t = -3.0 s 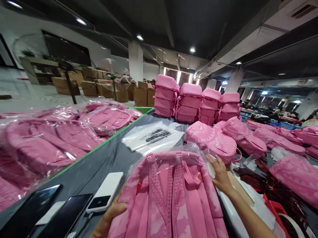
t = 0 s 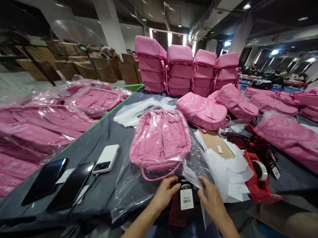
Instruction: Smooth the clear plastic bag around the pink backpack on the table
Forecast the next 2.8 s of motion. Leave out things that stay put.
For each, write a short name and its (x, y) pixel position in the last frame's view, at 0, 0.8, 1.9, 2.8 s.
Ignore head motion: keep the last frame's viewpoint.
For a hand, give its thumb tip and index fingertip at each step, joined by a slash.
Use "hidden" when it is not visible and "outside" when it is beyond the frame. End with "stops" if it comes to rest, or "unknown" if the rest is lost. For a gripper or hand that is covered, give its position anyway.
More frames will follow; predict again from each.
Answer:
black and red barcode tag: (184, 200) (189, 210) (202, 213) hidden
left hand: (184, 184)/(183, 185) (189, 182)/(188, 183) (201, 200)/(203, 195) (196, 221)/(205, 222)
right hand: (200, 189)/(194, 176) (191, 202)/(183, 203) (203, 211)/(200, 202) (209, 200)/(207, 188)

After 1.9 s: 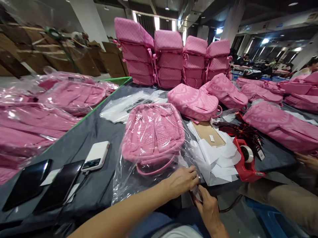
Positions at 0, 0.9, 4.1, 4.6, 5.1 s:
clear plastic bag: (152, 149) (152, 149) hidden (163, 157) (155, 158)
left hand: (194, 184)/(196, 180) (190, 202)/(198, 201) outside (86, 201)/(94, 208) (75, 235)/(98, 221)
right hand: (197, 193)/(194, 186) (201, 183)/(200, 172) unknown

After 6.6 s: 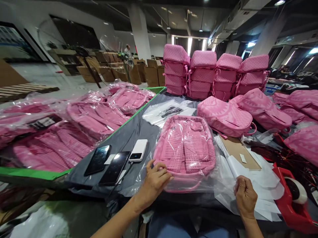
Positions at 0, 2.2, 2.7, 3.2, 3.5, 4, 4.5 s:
strip of clear tape: hidden hidden outside (218, 227) (193, 188) (195, 167) (193, 161)
right hand: (241, 178)/(236, 179) (283, 209)/(289, 226) outside outside (202, 201)/(201, 199) (199, 173)/(201, 170) (197, 168)/(198, 165)

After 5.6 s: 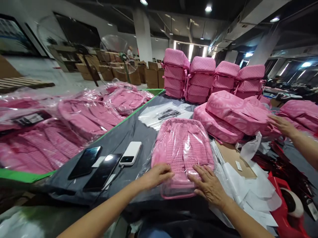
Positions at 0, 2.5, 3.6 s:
strip of clear tape: hidden (225, 214) (158, 173)
left hand: (178, 176)/(168, 181) (154, 171)/(154, 172) (156, 171)/(154, 175)
right hand: (193, 189)/(187, 175) (226, 212)/(222, 221) (165, 196)/(158, 182)

